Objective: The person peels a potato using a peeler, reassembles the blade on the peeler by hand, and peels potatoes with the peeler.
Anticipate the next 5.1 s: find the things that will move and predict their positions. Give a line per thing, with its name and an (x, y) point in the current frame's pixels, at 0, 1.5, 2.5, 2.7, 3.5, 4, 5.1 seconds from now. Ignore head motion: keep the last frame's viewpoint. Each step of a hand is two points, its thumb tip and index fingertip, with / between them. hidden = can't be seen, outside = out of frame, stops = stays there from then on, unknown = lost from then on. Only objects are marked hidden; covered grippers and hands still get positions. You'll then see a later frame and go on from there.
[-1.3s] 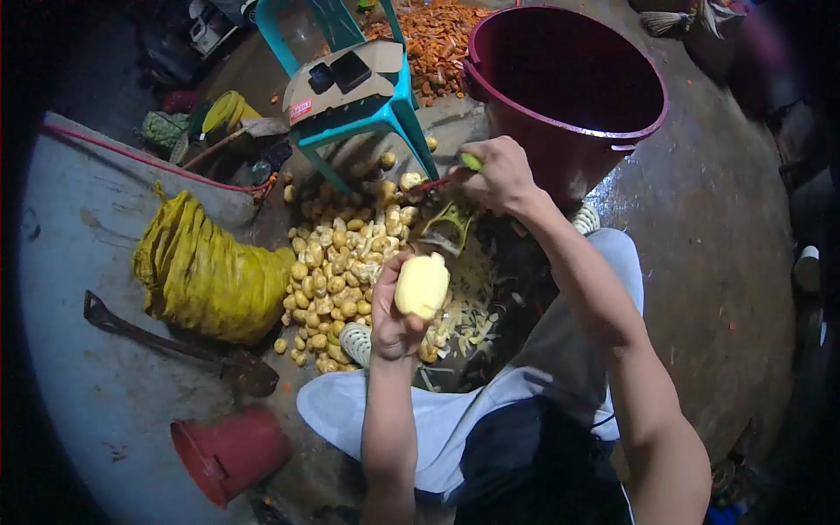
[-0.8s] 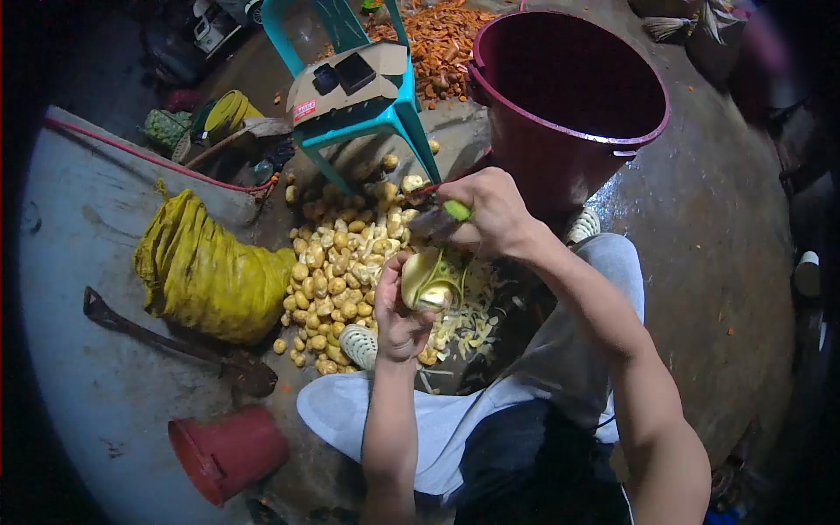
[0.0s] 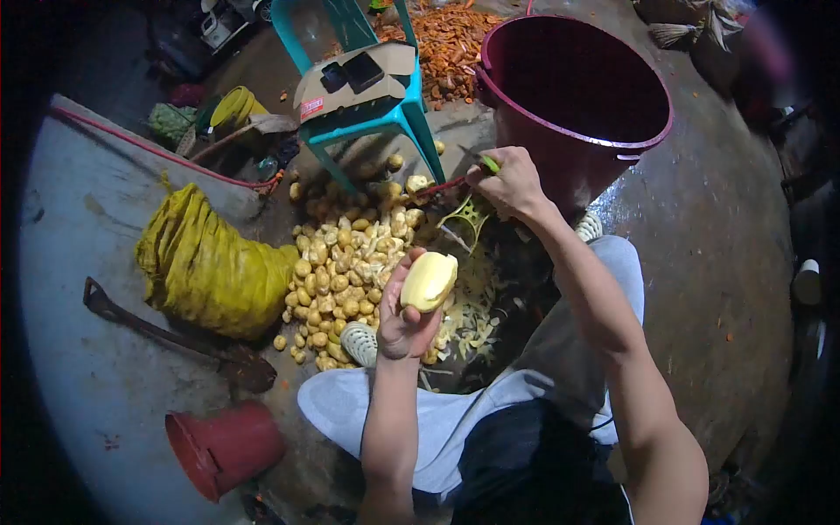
green Y-shaped peeler: (467, 218) (463, 270) (471, 219) (457, 249) (461, 234) (455, 256) (465, 230)
small green-handled knife: (482, 160) (465, 202) (494, 157) (477, 180) (486, 169) (474, 185) (486, 161)
smooth pale peeled potato: (428, 282) (451, 290) (435, 281) (437, 278) (430, 280) (442, 282) (434, 284)
left hand: (411, 312)/(420, 249) (454, 326)/(444, 258) (421, 320)/(425, 248) (435, 318)/(426, 247) (414, 316)/(425, 251) (440, 317)/(432, 251) (438, 323)/(426, 248)
right hand: (473, 175)/(479, 176) (463, 209)/(472, 197) (473, 174)/(484, 181) (462, 185)/(475, 188) (466, 178)/(477, 183) (461, 188)/(480, 190) (474, 171)/(484, 174)

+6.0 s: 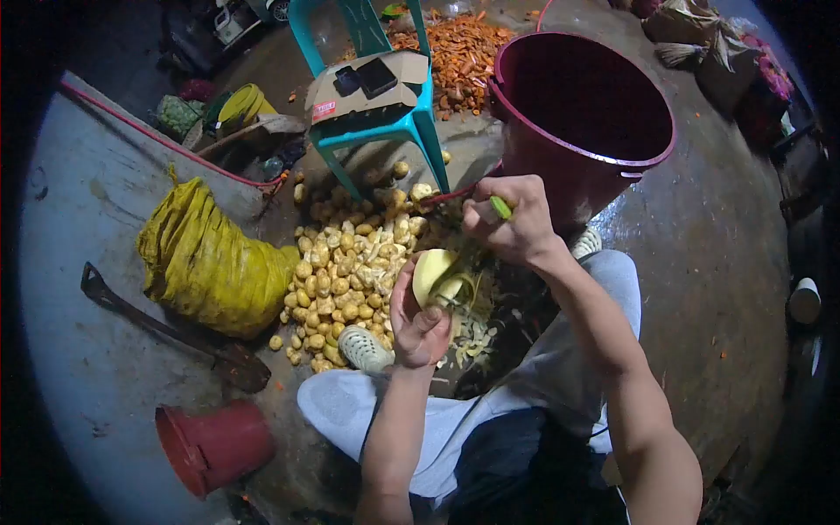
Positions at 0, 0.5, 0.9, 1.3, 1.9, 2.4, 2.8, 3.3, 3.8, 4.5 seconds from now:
green Y-shaped peeler: (463, 273) (467, 233) (461, 272) (482, 233) (487, 235) (475, 233) (472, 236) (463, 257) (463, 265) (456, 271)
small green-handled knife: (493, 209) (513, 181) (499, 218) (510, 173) (517, 169) (505, 174) (507, 175) (493, 192) (495, 197) (494, 219)
smooth pale peeled potato: (437, 277) (430, 277) (439, 283) (449, 291) (438, 284) (436, 289) (433, 287) (442, 287) (434, 285) (433, 278)
left hand: (435, 314)/(426, 251) (420, 312)/(419, 254) (443, 319)/(427, 253) (457, 331)/(439, 258) (435, 319)/(427, 255) (429, 325)/(433, 260) (419, 321)/(429, 255) (436, 324)/(430, 258) (430, 318)/(422, 258) (408, 316)/(423, 257)
right hand: (476, 199)/(488, 208) (481, 181)/(494, 192) (475, 206)/(487, 215) (486, 184)/(500, 191) (492, 179)/(497, 189) (486, 184)/(494, 192) (479, 186)/(485, 191) (472, 193)/(484, 200) (472, 201)/(483, 207) (464, 213)/(486, 215)

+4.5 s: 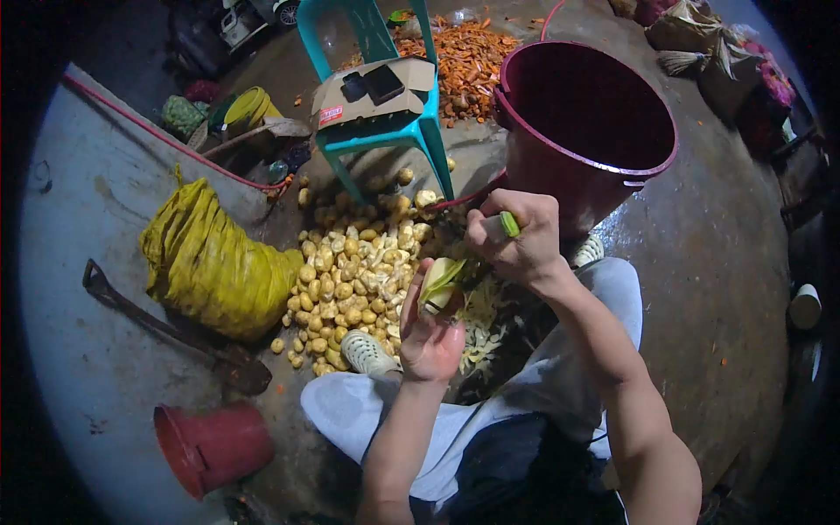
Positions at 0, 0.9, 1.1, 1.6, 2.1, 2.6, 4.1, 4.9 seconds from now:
green Y-shaped peeler: (463, 277) (466, 281) (476, 268) (479, 254) (470, 266) (479, 258) (480, 260) (501, 244)
small green-handled knife: (501, 226) (487, 220) (496, 202) (506, 193) (493, 203) (504, 196) (507, 194) (521, 185)
smooth pale peeled potato: (441, 283) (440, 303) (444, 305) (451, 310) (453, 309) (415, 285) (459, 313) (426, 303)
left hand: (417, 319)/(430, 262) (419, 280)/(432, 282) (429, 282)/(440, 284) (436, 284)/(449, 287) (434, 288)/(444, 293) (395, 267)/(420, 267) (438, 285)/(456, 291) (411, 289)/(427, 280)
right hand: (472, 220)/(493, 222) (466, 221)/(484, 227) (478, 203)/(493, 210) (488, 203)/(497, 202) (472, 223)/(486, 216) (489, 201)/(504, 204) (492, 208)/(497, 201) (506, 197)/(519, 199)

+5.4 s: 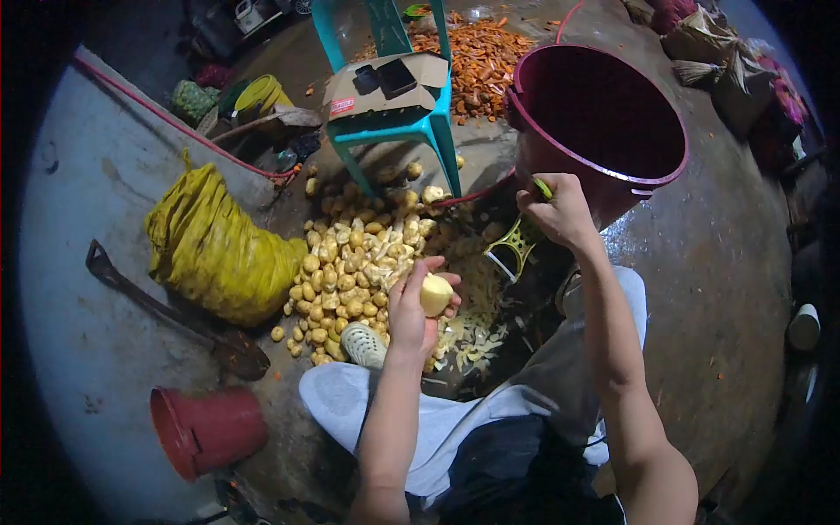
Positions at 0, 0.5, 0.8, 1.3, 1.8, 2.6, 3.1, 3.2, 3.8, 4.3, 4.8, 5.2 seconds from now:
green Y-shaped peeler: (513, 244) (532, 242) (553, 235) (598, 221) (609, 217) (565, 226) (553, 234) (550, 235) (535, 237) (473, 268) (456, 274) (458, 258)
small green-handled knife: (538, 188) (558, 185) (586, 184) (636, 180) (645, 182) (584, 178) (575, 197) (572, 200) (546, 186) (483, 217) (465, 214) (473, 198)
smooth pale peeled potato: (434, 294) (437, 302) (456, 304) (530, 267) hidden hidden hidden hidden hidden hidden hidden hidden
large oblong potato: (492, 232) (492, 232) (492, 232) (492, 232) (492, 232) (492, 232) (487, 227) (486, 226) (474, 214) (464, 280) (440, 293) (434, 290)
left hand: (431, 268)/(443, 271) (434, 273)/(439, 268) (458, 276)/(468, 282) (534, 252)/(539, 249) (498, 212)/(498, 205) (444, 284)/(439, 269) (499, 244)/(498, 231) (501, 241)/(499, 228) (481, 237)/(470, 202) (469, 308)/(454, 253) (440, 318)/(435, 262) (429, 319)/(433, 259)
right hand: (522, 196)/(536, 198) (543, 193)/(554, 195) (566, 185)/(578, 194) (614, 175)/(619, 191) (621, 175)/(624, 191) (567, 183)/(577, 189) (564, 209)/(570, 198) (563, 209)/(567, 199) (544, 200)/(555, 193) (489, 225)/(487, 212) (468, 232)/(468, 220) (469, 215)/(472, 205)

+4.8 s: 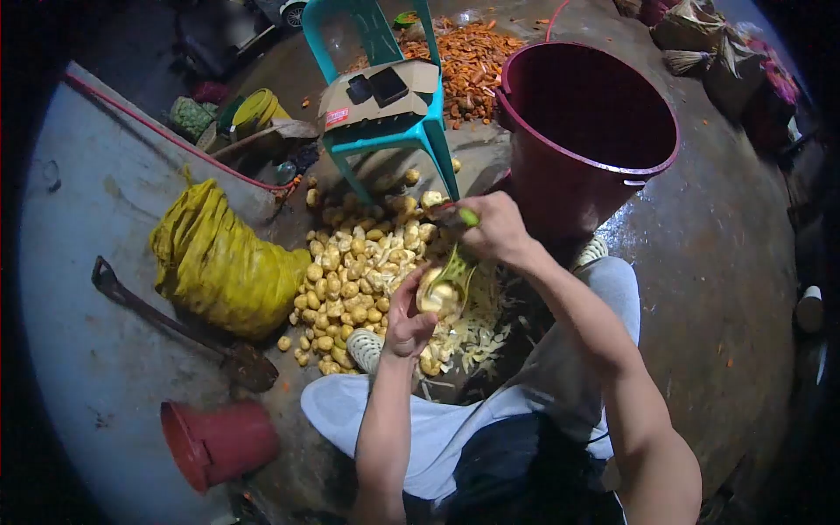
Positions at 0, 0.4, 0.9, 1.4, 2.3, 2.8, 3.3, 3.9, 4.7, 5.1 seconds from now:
green Y-shaped peeler: (453, 274) (454, 258) (445, 277) (471, 230) (464, 242) (464, 236) (441, 265) (466, 231) (448, 255) (446, 256)
small green-handled knife: (458, 215) (466, 199) (458, 218) (485, 181) (475, 186) (483, 180) (457, 203) (487, 180) (470, 191) (467, 191)
large oblong potato: (437, 293) (431, 290) (426, 279) (412, 277) (432, 286) (424, 280) stops
left hand: (437, 317)/(432, 263) (427, 318)/(429, 260) (425, 311)/(420, 258) (412, 300)/(403, 253) (426, 316)/(432, 255) (402, 307)/(421, 256) (409, 301)/(420, 261) stops
right hand: (463, 232)/(461, 221) (463, 216)/(465, 206) (460, 228)/(464, 216) (481, 186)/(488, 187) (471, 203)/(475, 196) (470, 196)/(472, 191) (455, 203)/(463, 204) (468, 196)/(473, 193) (457, 206)/(459, 201) (453, 208)/(457, 204)

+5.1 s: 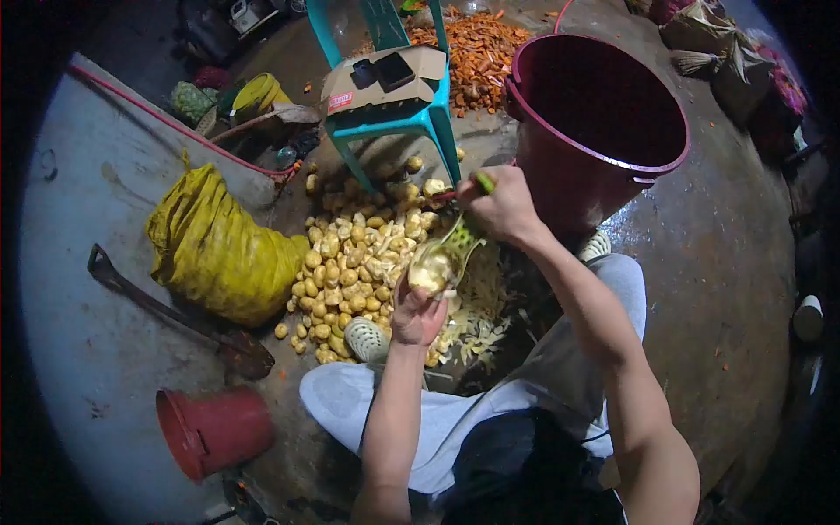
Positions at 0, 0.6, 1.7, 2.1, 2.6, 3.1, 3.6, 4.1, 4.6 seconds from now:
green Y-shaped peeler: (453, 247) (474, 223) (466, 241) (465, 240) (448, 268) (468, 227) (471, 226) (471, 227) (468, 239)
small green-handled knife: (476, 180) (499, 162) (491, 176) (492, 176) (469, 197) (493, 162) (500, 165) stops
large oblong potato: (430, 269) (428, 276) (428, 275) (426, 273) (428, 270) (424, 276) (420, 278) (431, 283) (418, 288)
left hand: (417, 295)/(426, 251) (410, 313)/(426, 245) (424, 312)/(429, 244) (418, 306)/(421, 246) (417, 298)/(424, 239) (404, 310)/(427, 247) (387, 312)/(432, 253) (417, 321)/(439, 250) (384, 317)/(410, 240)
right hand: (461, 197)/(465, 193) (491, 168)/(498, 177) (469, 185)/(471, 187) (467, 185)/(475, 188) (459, 202)/(467, 202) (485, 174)/(492, 181) (474, 182)/(483, 182) stops

